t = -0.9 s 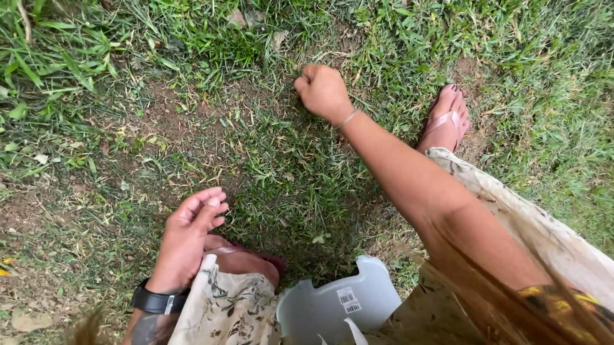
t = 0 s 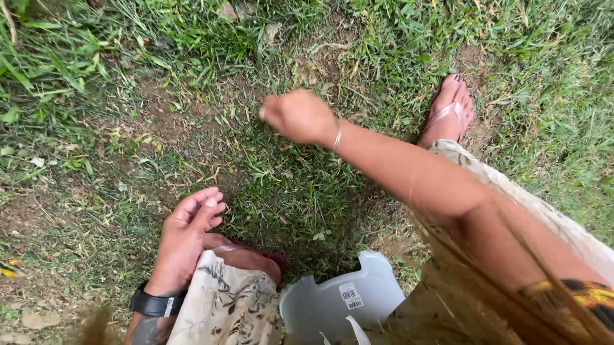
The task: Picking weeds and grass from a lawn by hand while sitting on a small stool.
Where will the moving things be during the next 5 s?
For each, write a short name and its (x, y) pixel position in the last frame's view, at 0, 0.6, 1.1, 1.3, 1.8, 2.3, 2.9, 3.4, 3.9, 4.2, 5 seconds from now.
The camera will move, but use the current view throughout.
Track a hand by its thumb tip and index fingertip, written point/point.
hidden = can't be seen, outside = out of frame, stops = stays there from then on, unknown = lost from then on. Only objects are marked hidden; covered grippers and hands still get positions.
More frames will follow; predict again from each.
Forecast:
left hand: (214, 208)/(216, 190) (213, 209)/(217, 192) (229, 203)/(232, 187) (221, 204)/(224, 185) outside/(194, 338) outside (470, 301)/(420, 204) (346, 287)/(333, 226) (349, 295)/(335, 247) (333, 291)/(320, 243) (353, 293)/(330, 238)
right hand: (264, 100)/(282, 118) (276, 102)/(289, 122) (270, 168)/(265, 153) (293, 179)/(286, 149) (329, 239)/(324, 231) (398, 313)/(378, 269) (442, 107)/(428, 89) (357, 86)/(354, 81) (379, 72)/(381, 49) (371, 69)/(367, 75) (358, 65)/(380, 78)

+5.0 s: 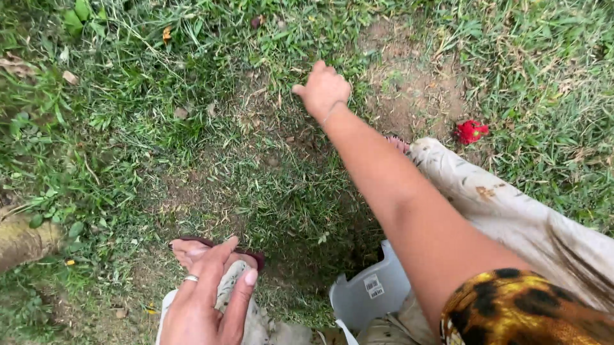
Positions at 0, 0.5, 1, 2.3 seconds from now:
small gray plastic stool: (370, 292) (370, 292) (370, 292) (316, 258)
left hand: (249, 274)/(236, 240) (258, 262)/(245, 227) (256, 249)/(240, 213) (185, 193)/(174, 167)
right hand: (291, 90)/(317, 87) (311, 96)/(312, 108) (265, 138)/(262, 123) (328, 255)/(343, 245)

